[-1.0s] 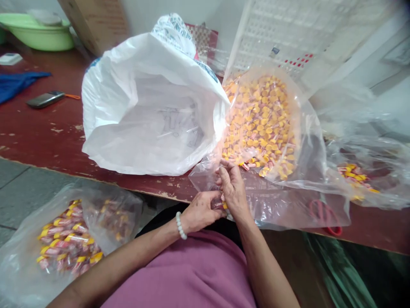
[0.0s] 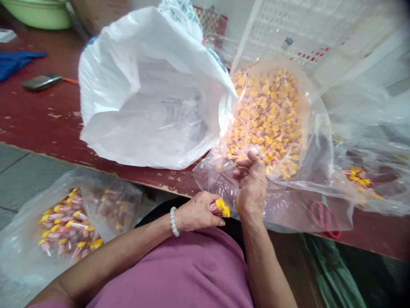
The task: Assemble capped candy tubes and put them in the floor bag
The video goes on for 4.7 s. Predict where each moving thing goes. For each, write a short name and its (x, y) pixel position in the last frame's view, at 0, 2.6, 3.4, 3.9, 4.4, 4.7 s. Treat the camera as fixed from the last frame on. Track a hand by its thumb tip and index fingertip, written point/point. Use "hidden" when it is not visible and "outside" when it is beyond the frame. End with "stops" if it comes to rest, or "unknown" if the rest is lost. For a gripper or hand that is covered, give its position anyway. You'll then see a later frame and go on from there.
yellow-capped candy tube: hidden hidden (246, 166) (247, 170) (214, 159) (211, 167)
clear plastic tubes: hidden hidden hidden (152, 126) (192, 169) (197, 180)
left hand: (223, 224)/(220, 218) (155, 113)/(158, 110) (154, 129)/(153, 113) (159, 133)/(157, 118) (203, 182)/(198, 171) (209, 195)/(205, 183)
right hand: (256, 164)/(247, 153) (226, 166)/(226, 159) (238, 166)/(236, 165) (244, 171)/(248, 167) (213, 164)/(218, 160) (218, 166)/(218, 166)

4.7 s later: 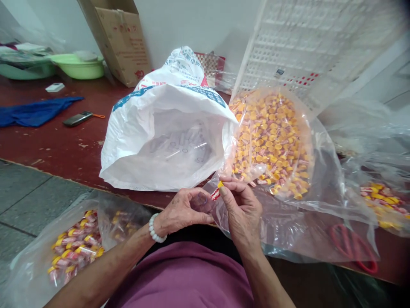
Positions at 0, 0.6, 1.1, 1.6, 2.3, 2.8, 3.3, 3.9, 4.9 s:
yellow-capped candy tube: (217, 191) (205, 202) (210, 201) (217, 202) (214, 210) (196, 213) (123, 234) hidden hidden
yellow-capped candy tube: hidden hidden hidden (257, 188) (231, 201) (207, 213) (136, 229) hidden hidden
clear plastic tubes: (205, 204) (198, 213) (206, 211) (212, 210) (211, 222) (199, 231) (130, 247) hidden hidden
left hand: (217, 219)/(213, 206) (211, 218)/(209, 208) (217, 213)/(214, 204) (224, 214)/(223, 204) (231, 227)/(228, 223) (215, 223)/(215, 220) (140, 235)/(145, 225) (88, 226)/(91, 225) (175, 156)/(180, 150)
right hand: (224, 190)/(224, 190) (207, 213)/(209, 199) (244, 193)/(244, 189) (256, 187)/(254, 183) (207, 236)/(216, 207) (192, 240)/(209, 196) (155, 265)/(165, 208) (148, 248)/(137, 237) (226, 191)/(222, 187)

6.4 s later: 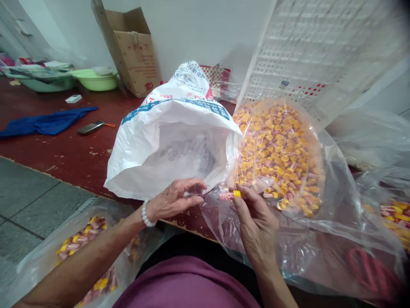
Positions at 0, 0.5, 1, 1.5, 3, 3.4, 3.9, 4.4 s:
translucent bag of assembled candy tubes: (86, 248) (86, 248) (86, 248) (86, 248) (86, 248) (86, 248) (86, 261) (31, 271)
yellow-capped candy tube: (230, 196) (200, 211) (205, 206) (210, 214) (137, 254) hidden hidden hidden
clear plastic tubes: (201, 192) (192, 219) (200, 215) (203, 222) hidden hidden hidden hidden
left hand: (203, 197)/(206, 191) (203, 222)/(202, 216) (209, 218)/(211, 203) (216, 224)/(216, 215) (158, 269)/(158, 260) (88, 251)/(87, 252) (49, 301)/outside outside
right hand: (236, 202)/(237, 189) (195, 234)/(206, 207) (260, 201)/(251, 193) (258, 211)/(255, 200) (138, 292)/(136, 248) (120, 252)/(129, 225) (123, 239)/(133, 223) (77, 224)/(81, 222)

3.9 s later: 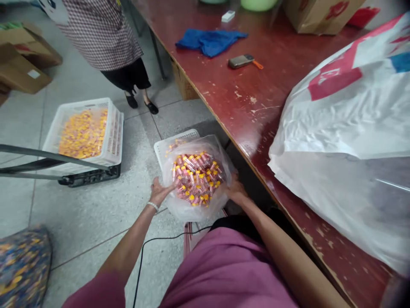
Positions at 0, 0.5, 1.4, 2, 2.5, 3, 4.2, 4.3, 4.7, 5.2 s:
translucent bag of assembled candy tubes: (196, 178) (188, 169) (187, 157) (185, 151) (188, 164) (202, 170) (301, 210) stops
white printed sack: (349, 150) (349, 150) (349, 150) (349, 150) (349, 150) (349, 150) outside (392, 141) (404, 138) outside
left hand: (174, 182)/(158, 175) (152, 159)/(149, 160) (158, 168)/(152, 164) (154, 164)/(150, 156) (204, 190)/(203, 174) (194, 133)/(189, 124) unknown
right hand: (221, 183)/(228, 176) (229, 162)/(226, 160) (232, 139)/(235, 131) (243, 140)/(244, 129) (221, 196)/(204, 180) (227, 171)/(229, 155) outside outside (369, 187)/(386, 171) outside

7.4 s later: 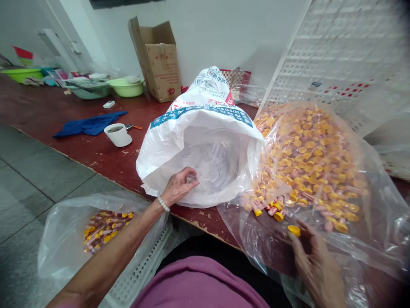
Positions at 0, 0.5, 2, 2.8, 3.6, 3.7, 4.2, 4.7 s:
yellow-capped candy tube: (295, 231) (236, 203) (233, 219) (247, 232) (251, 230) (252, 235) (251, 227) (238, 214)
yellow-capped candy tube: hidden (316, 236) (316, 236) (316, 236) (298, 236) (285, 240) (269, 238) (245, 242)
clear plastic tubes: (191, 178) (206, 196) (225, 229) (238, 232) (245, 237) (245, 239) (243, 236) (237, 229)
left hand: (198, 182)/(197, 177) (208, 190)/(208, 186) (238, 229)/(239, 234) (257, 246)/(257, 240) (264, 248)/(261, 233) (265, 252)/(264, 238) (260, 240)/(259, 234) (239, 207)/(245, 215)
right hand: (289, 233)/(294, 221) (236, 205)/(240, 203) (220, 244)/(234, 221) (228, 254)/(243, 217) (296, 242)/(298, 231) (287, 247)/(288, 235) (269, 248)/(270, 228) (241, 251)/(249, 237)

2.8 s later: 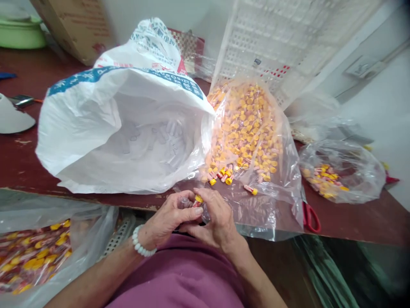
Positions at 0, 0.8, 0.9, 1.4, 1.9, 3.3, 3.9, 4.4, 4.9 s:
yellow-capped candy tube: (197, 202) (201, 200) (202, 203) (201, 197) (190, 189) (190, 209) (189, 209) (190, 206) (182, 206)
yellow-capped candy tube: (250, 189) (237, 193) (225, 199) (210, 203) (191, 213) (203, 205) (202, 208) (199, 205) (187, 203)
clear plastic tubes: (188, 204) (196, 207) (196, 209) (194, 207) (188, 203) (194, 222) (193, 224) (193, 220) (185, 221)
left hand: (205, 211)/(206, 206) (210, 211)/(210, 199) (212, 214)/(213, 202) (208, 205)/(209, 200) (191, 182)/(197, 188) (205, 216)/(206, 217) (206, 217)/(203, 218) (206, 212)/(202, 217) (198, 213)/(201, 213)
right hand: (182, 227)/(192, 190) (237, 197)/(239, 189) (229, 204)/(230, 194) (214, 210)/(214, 193) (192, 220)/(197, 206) (189, 236)/(206, 195) (190, 231)/(206, 199) (190, 231)/(202, 198) (180, 234)/(190, 195)

